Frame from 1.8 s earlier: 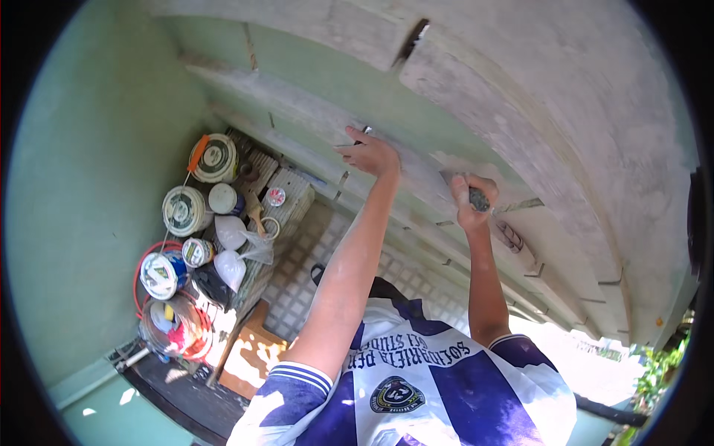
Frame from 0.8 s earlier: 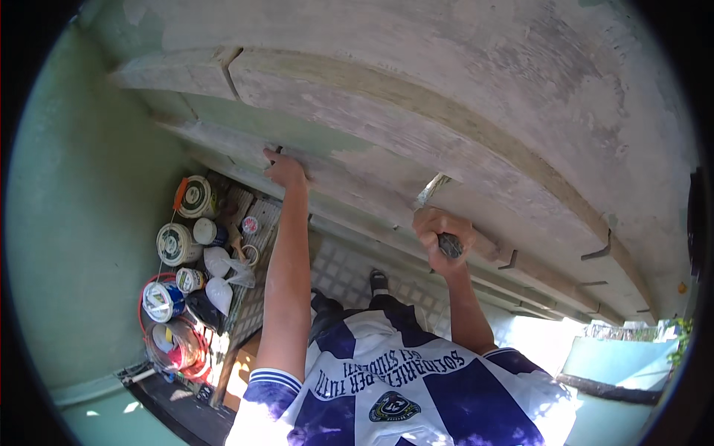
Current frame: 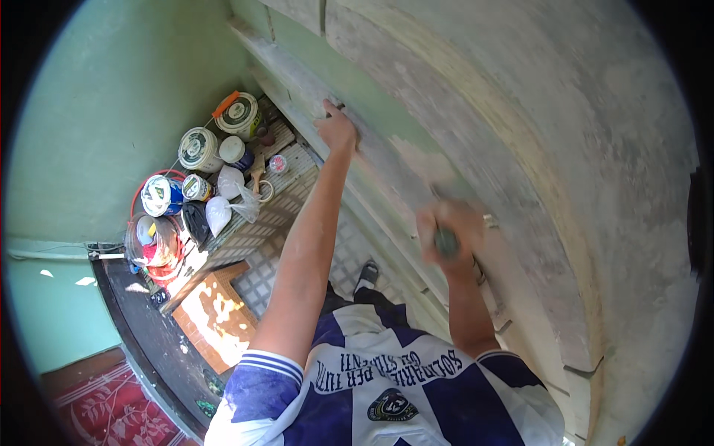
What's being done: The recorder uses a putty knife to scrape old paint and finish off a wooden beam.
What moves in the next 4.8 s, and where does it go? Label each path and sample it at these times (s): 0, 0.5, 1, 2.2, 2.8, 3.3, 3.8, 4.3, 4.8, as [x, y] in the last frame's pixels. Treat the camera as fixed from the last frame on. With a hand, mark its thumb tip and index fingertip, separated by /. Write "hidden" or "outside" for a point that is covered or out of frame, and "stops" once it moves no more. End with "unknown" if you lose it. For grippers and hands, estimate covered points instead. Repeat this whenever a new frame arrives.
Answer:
putty knife with black and yellow handle: [443, 226] [439, 225] [429, 215] [450, 238] [454, 265] [453, 264] [451, 275] [429, 253] [453, 268]
right hand: [417, 212]/[433, 232] [422, 207]/[433, 224] [425, 202]/[426, 217] [430, 221]/[435, 240] [422, 252]/[434, 260] [423, 256]/[435, 277] [428, 269]/[437, 286] [400, 246]/[419, 264] [418, 248]/[437, 269]

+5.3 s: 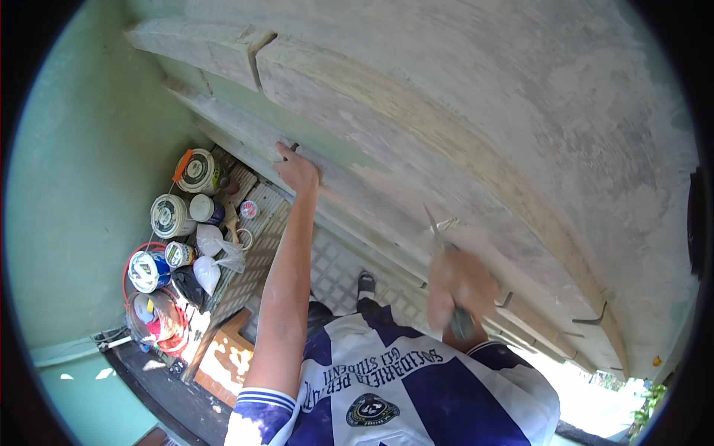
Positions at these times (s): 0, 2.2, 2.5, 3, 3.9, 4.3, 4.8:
putty knife with black and yellow handle: [452, 281] [366, 202] [360, 209] [361, 217] [369, 217] [368, 215] [359, 217]
small piece of sandpaper: [279, 162] [240, 139] stops
left hand: [277, 144]/[281, 165] [247, 128]/[237, 146] [244, 122]/[234, 138] stops
right hand: [418, 293]/[440, 301] [356, 213]/[376, 227] [339, 199]/[356, 214] [338, 202]/[362, 223] [346, 206]/[367, 223] [346, 201]/[368, 219] [342, 204]/[361, 222]

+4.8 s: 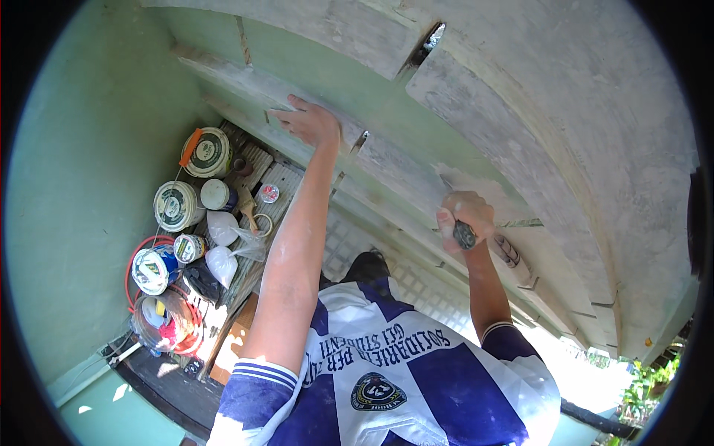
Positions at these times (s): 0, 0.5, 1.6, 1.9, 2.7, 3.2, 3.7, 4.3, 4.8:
putty knife with black and yellow handle: [459, 219] [458, 214] [462, 211] [451, 201] [464, 219] [454, 219] [448, 227] [477, 252] [476, 246]
small piece of sandpaper: [273, 116] [273, 114] [273, 113] [272, 114] [272, 115] [272, 117] [278, 114] [299, 136] [435, 203]
left hand: [289, 96]/[268, 115] [289, 96]/[272, 115] [290, 97]/[269, 115] [289, 97]/[269, 115] [289, 98]/[272, 115] [287, 97]/[268, 114] [283, 98]/[269, 114] [322, 130]/[285, 129] [440, 216]/[423, 199]
right hand: [442, 205]/[457, 223] [439, 206]/[449, 220] [437, 197]/[449, 212] [436, 194]/[446, 209] [436, 202]/[449, 217] [434, 205]/[449, 221] [426, 225]/[444, 227] [470, 265]/[483, 256] [475, 266]/[482, 255]

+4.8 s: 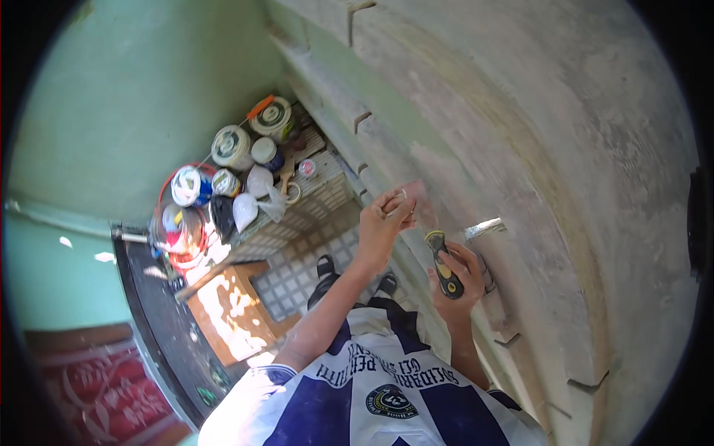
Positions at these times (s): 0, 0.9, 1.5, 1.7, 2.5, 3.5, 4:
putty knife with black and yellow handle: [437, 245] [474, 252] [476, 230] [466, 215] [464, 207] [452, 198] [459, 205]
small piece of sandpaper: [411, 191] [460, 208] [473, 184] [460, 170] [450, 168] [440, 160] [445, 165]
left hand: [408, 200]/[404, 188] [452, 223]/[455, 202] [406, 223]/[422, 194] [399, 225]/[415, 196] [402, 222]/[412, 189] [393, 213]/[405, 183] [404, 215]/[416, 183]
right hand: [433, 271]/[438, 254] [460, 261]/[472, 222] [476, 239]/[468, 190] [470, 228]/[460, 180] [469, 220]/[448, 172] [459, 210]/[439, 163] [460, 213]/[442, 168]

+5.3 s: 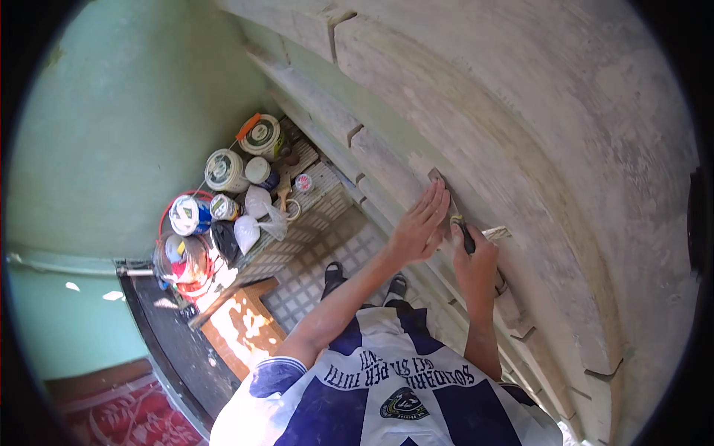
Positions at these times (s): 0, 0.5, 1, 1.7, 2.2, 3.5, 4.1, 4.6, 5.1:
putty knife with black and yellow handle: [455, 216] [441, 209] [436, 216] [435, 209] [441, 217] [431, 196] [433, 212] [434, 208] [425, 193]
small piece of sandpaper: [435, 176] [429, 167] [431, 170] [423, 164] [430, 171] [419, 156] [424, 170] [423, 165] [416, 152]
left hand: [440, 230]/[444, 189] [433, 232]/[437, 184] [428, 233]/[435, 184] [429, 228]/[427, 177] [425, 226]/[429, 180] [415, 210]/[421, 168] [412, 218]/[421, 176] [415, 218]/[421, 173] [412, 208]/[414, 162]
right hand: [455, 227]/[458, 230] [438, 224]/[444, 225] [434, 225]/[439, 232] [434, 218]/[440, 223] [431, 221]/[437, 225] [427, 207]/[433, 211] [425, 216]/[432, 223] [425, 215]/[431, 221] [420, 202]/[428, 207]

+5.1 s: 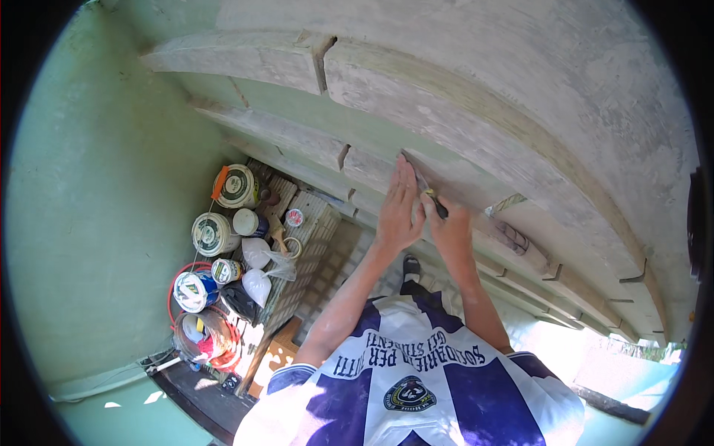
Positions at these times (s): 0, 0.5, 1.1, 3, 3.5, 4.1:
putty knife with black and yellow handle: [428, 191] [421, 189] [439, 202] [447, 211] [436, 204] [433, 198]
small piece of sandpaper: [406, 156] [398, 154] [415, 167] [427, 175] [415, 170] [411, 166]
left hand: [419, 207]/[409, 166] [414, 206]/[402, 166] [426, 217]/[417, 176] [431, 227]/[427, 183] [422, 222]/[416, 180] [421, 216]/[411, 174]
right hand: [428, 201]/[434, 201] [421, 199]/[427, 203] [434, 209]/[440, 215] [444, 218]/[451, 220] [433, 210]/[440, 214] [430, 209]/[437, 211]

